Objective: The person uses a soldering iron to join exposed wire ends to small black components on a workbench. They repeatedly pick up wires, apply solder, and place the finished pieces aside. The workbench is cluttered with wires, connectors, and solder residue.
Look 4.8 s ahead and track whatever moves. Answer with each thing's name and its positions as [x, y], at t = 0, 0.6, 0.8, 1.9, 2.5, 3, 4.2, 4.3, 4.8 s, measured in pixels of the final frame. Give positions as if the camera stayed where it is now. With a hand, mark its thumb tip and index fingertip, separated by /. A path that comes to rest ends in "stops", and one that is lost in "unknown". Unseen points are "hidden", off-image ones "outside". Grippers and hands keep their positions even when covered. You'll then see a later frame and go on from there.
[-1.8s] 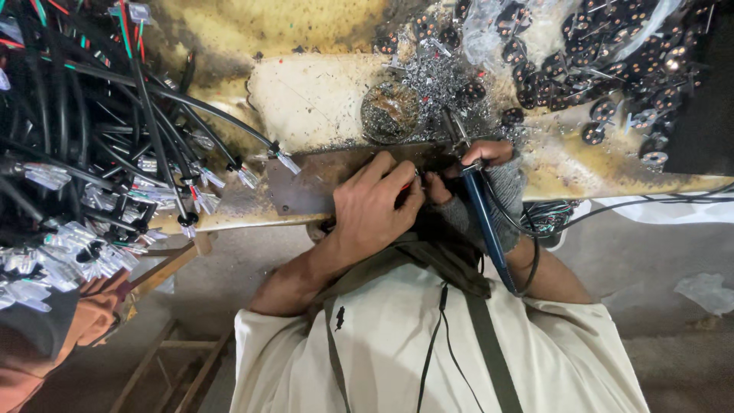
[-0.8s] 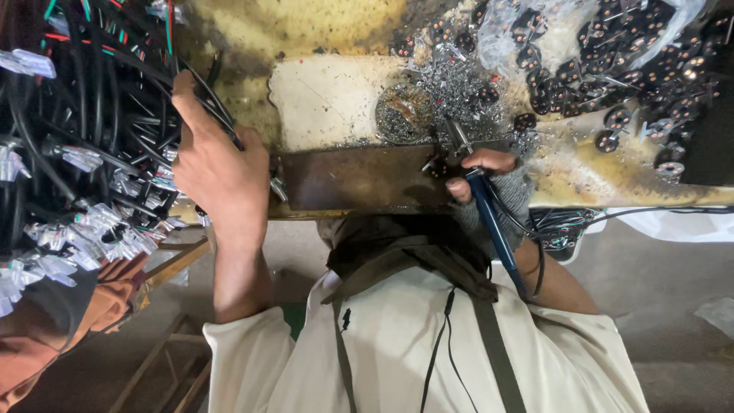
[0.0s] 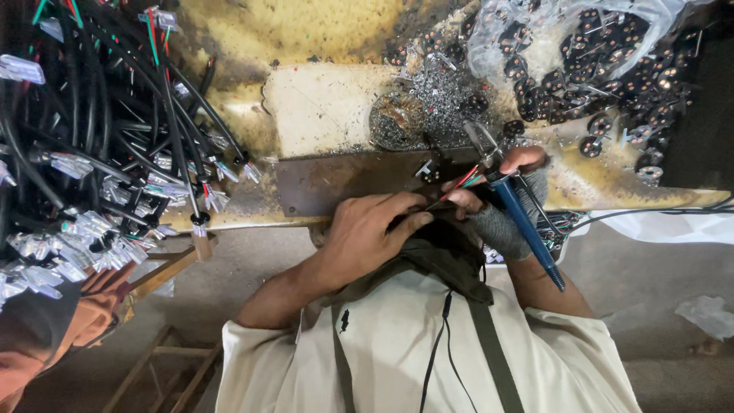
blue soldering iron: [512, 204] [509, 203] [499, 205] [497, 210] [476, 217] [474, 254] [493, 258] stops
black cable with red and green wires: [422, 208] [395, 198] [410, 192] [383, 186] [384, 184] [398, 198] [404, 198] stops
left hand: [425, 220]/[416, 208] [424, 181]/[423, 169] [411, 189]/[421, 170] [400, 170]/[395, 162] [411, 178]/[400, 177] [421, 189]/[411, 183] stops
right hand: [453, 189]/[503, 167] [452, 181]/[486, 165] [444, 185]/[474, 178] [443, 195]/[457, 187] [439, 195]/[461, 180] [474, 216]/[484, 218] [472, 226]/[485, 226] [467, 230]/[476, 235] [480, 229]/[497, 226]

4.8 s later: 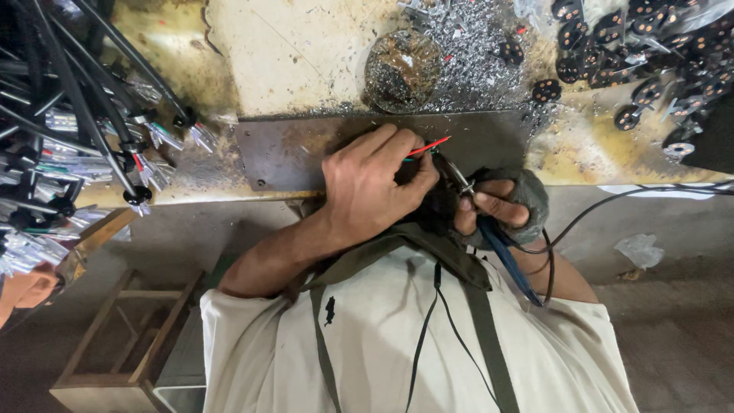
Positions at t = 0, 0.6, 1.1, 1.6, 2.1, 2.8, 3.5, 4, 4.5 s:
blue soldering iron: [490, 232] [504, 210] [491, 181] [488, 183] [480, 178] [469, 185] [451, 181] [460, 189] [468, 231]
black cable with red and green wires: [403, 168] [408, 163] [397, 167] [388, 177] [382, 175] [375, 141] [375, 189] [382, 180] [386, 177]
small round black component: [435, 153] [435, 153] hidden hidden hidden [420, 175] hidden hidden [419, 155]
left hand: [425, 154]/[411, 152] [427, 153]/[412, 149] [420, 161]/[417, 145] [421, 160]/[421, 148] [416, 158]/[419, 147] [401, 122]/[386, 130] [412, 179]/[415, 177] [404, 162]/[398, 156] [410, 162]/[395, 164]
right hand: [476, 197]/[497, 196] [470, 174]/[484, 171] [434, 165]/[471, 146] [438, 149]/[478, 146] [428, 145]/[440, 150] [423, 158]/[454, 146] [436, 151]/[433, 158] [429, 167]/[438, 156] [449, 196]/[460, 200]

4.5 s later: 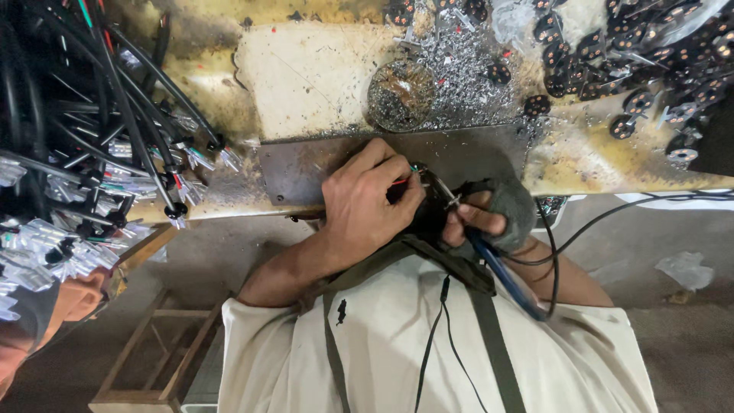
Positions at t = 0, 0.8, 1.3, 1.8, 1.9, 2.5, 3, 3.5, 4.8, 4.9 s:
blue soldering iron: [478, 243] [500, 237] [505, 237] [487, 246] [503, 237] [527, 177] [535, 166] [512, 192] [489, 182] [487, 179]
black cable with red and green wires: [393, 192] [392, 191] [392, 190] [394, 192] [394, 191] [394, 197] [392, 196] [395, 198] [345, 208] [337, 131]
small round black component: [419, 169] [421, 168] [422, 168] [422, 168] [422, 167] [423, 163] [422, 163] [424, 159] [417, 162] [423, 45]
left hand: [416, 177]/[401, 179] [417, 174]/[402, 177] [416, 175]/[403, 176] [417, 172]/[403, 175] [417, 172]/[403, 176] [417, 168]/[401, 170] [420, 168]/[405, 169] [419, 163]/[403, 165] [372, 165]/[361, 153] [333, 109]/[335, 79]
right hand: [458, 210]/[469, 212] [472, 205]/[487, 200] [464, 198]/[462, 199] [468, 200]/[480, 202] [468, 204]/[479, 206] [478, 137]/[493, 131] [475, 100]/[509, 84] [502, 145]/[497, 130] [439, 152]/[482, 131] [436, 147]/[481, 127]

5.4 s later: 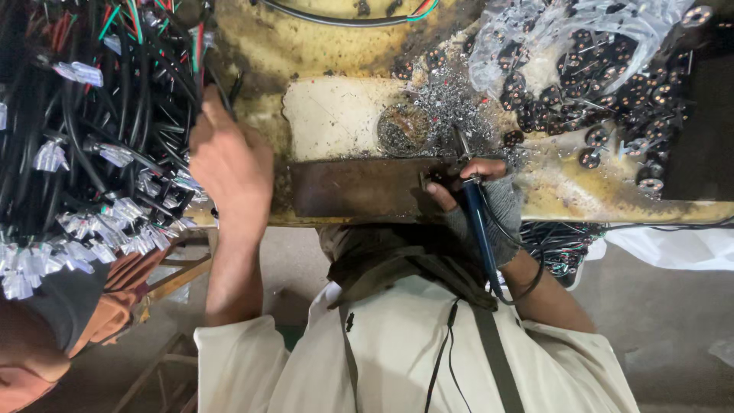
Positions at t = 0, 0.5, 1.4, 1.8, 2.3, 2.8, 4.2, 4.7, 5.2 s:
blue soldering iron: [477, 215] [500, 214] [500, 218] [490, 218] [474, 224] [510, 252] [501, 267] [492, 264] [479, 252]
black cable with red and green wires: [221, 98] [408, 215] [388, 207] [394, 206] [375, 155] [394, 207] [407, 202] stops
left hand: [226, 127]/[200, 90] [413, 226]/[409, 219] [418, 198]/[414, 187] [416, 194]/[413, 186] [393, 141]/[386, 141] [419, 200]/[417, 194] [426, 202]/[416, 196] stops
right hand: [435, 188]/[467, 175] [452, 194]/[491, 177] [445, 192]/[449, 192] [439, 193]/[450, 192] [439, 208]/[464, 191] [474, 223]/[494, 210] [473, 239]/[482, 237] [472, 240]/[484, 235] [460, 239]/[457, 232]

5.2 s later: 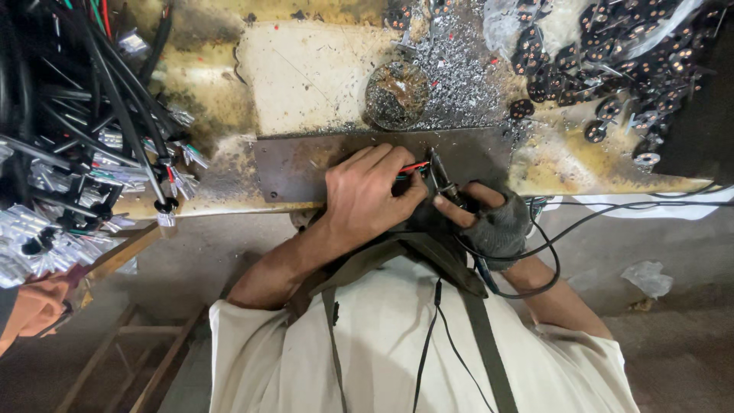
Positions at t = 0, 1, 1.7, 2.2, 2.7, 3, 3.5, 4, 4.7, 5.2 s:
blue soldering iron: [463, 224] [465, 196] [481, 186] [470, 194] [457, 201] [444, 202] [453, 201] [479, 230] [483, 231] [485, 232]
black cable with red and green wires: [399, 181] [395, 179] [382, 192] [354, 127] [360, 176] [377, 194] [369, 187] [383, 186] stops
small round black component: [424, 172] hidden hidden [408, 137] [418, 169] [417, 169] [415, 169] [413, 164] stops
left hand: [415, 171]/[404, 169] [412, 176]/[397, 165] [408, 174]/[406, 166] [376, 99]/[361, 108] [386, 151]/[383, 153] [396, 165]/[393, 163] [395, 181]/[389, 175] [400, 172]/[390, 173] stops
right hand: [442, 209]/[442, 203] [417, 175]/[453, 162] [422, 161]/[439, 153] [415, 169]/[443, 162] [410, 185]/[417, 172] [427, 163]/[409, 176] [431, 169]/[431, 181] [434, 195]/[452, 188] [445, 200]/[457, 192] [446, 206]/[458, 202]

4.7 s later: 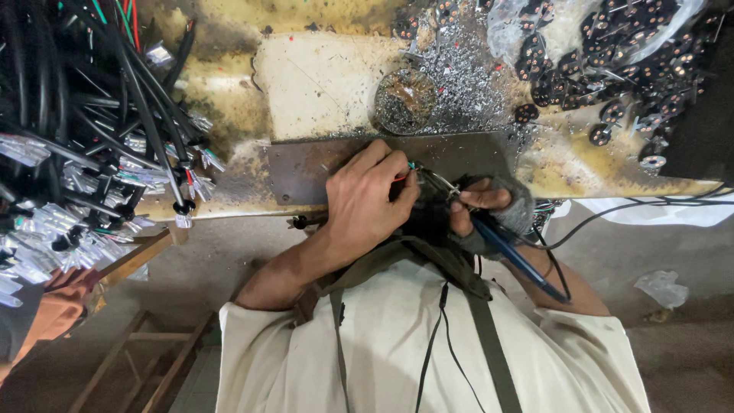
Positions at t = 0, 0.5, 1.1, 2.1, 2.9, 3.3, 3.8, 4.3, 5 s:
blue soldering iron: [491, 235] [492, 236] [485, 242] [530, 170] [497, 205] [479, 202] [478, 214] [522, 173] [477, 191]
black cable with red and green wires: [396, 188] [396, 190] [395, 189] [395, 186] [394, 184] [393, 184] [395, 184] [409, 183] [319, 175]
left hand: [412, 176]/[399, 177] [412, 176]/[400, 178] [412, 174]/[399, 177] [411, 169]/[399, 175] [412, 167]/[398, 173] [408, 167]/[396, 173] [411, 168]/[398, 174] [422, 167]/[410, 170] [357, 168]/[342, 155]
right hand: [452, 205]/[464, 196] [454, 211]/[466, 206] [452, 205]/[460, 202] [485, 126]/[503, 124] [488, 157]/[483, 134] [484, 160]/[478, 136] [473, 177]/[463, 153] [467, 155]/[514, 118] [431, 158]/[470, 142]

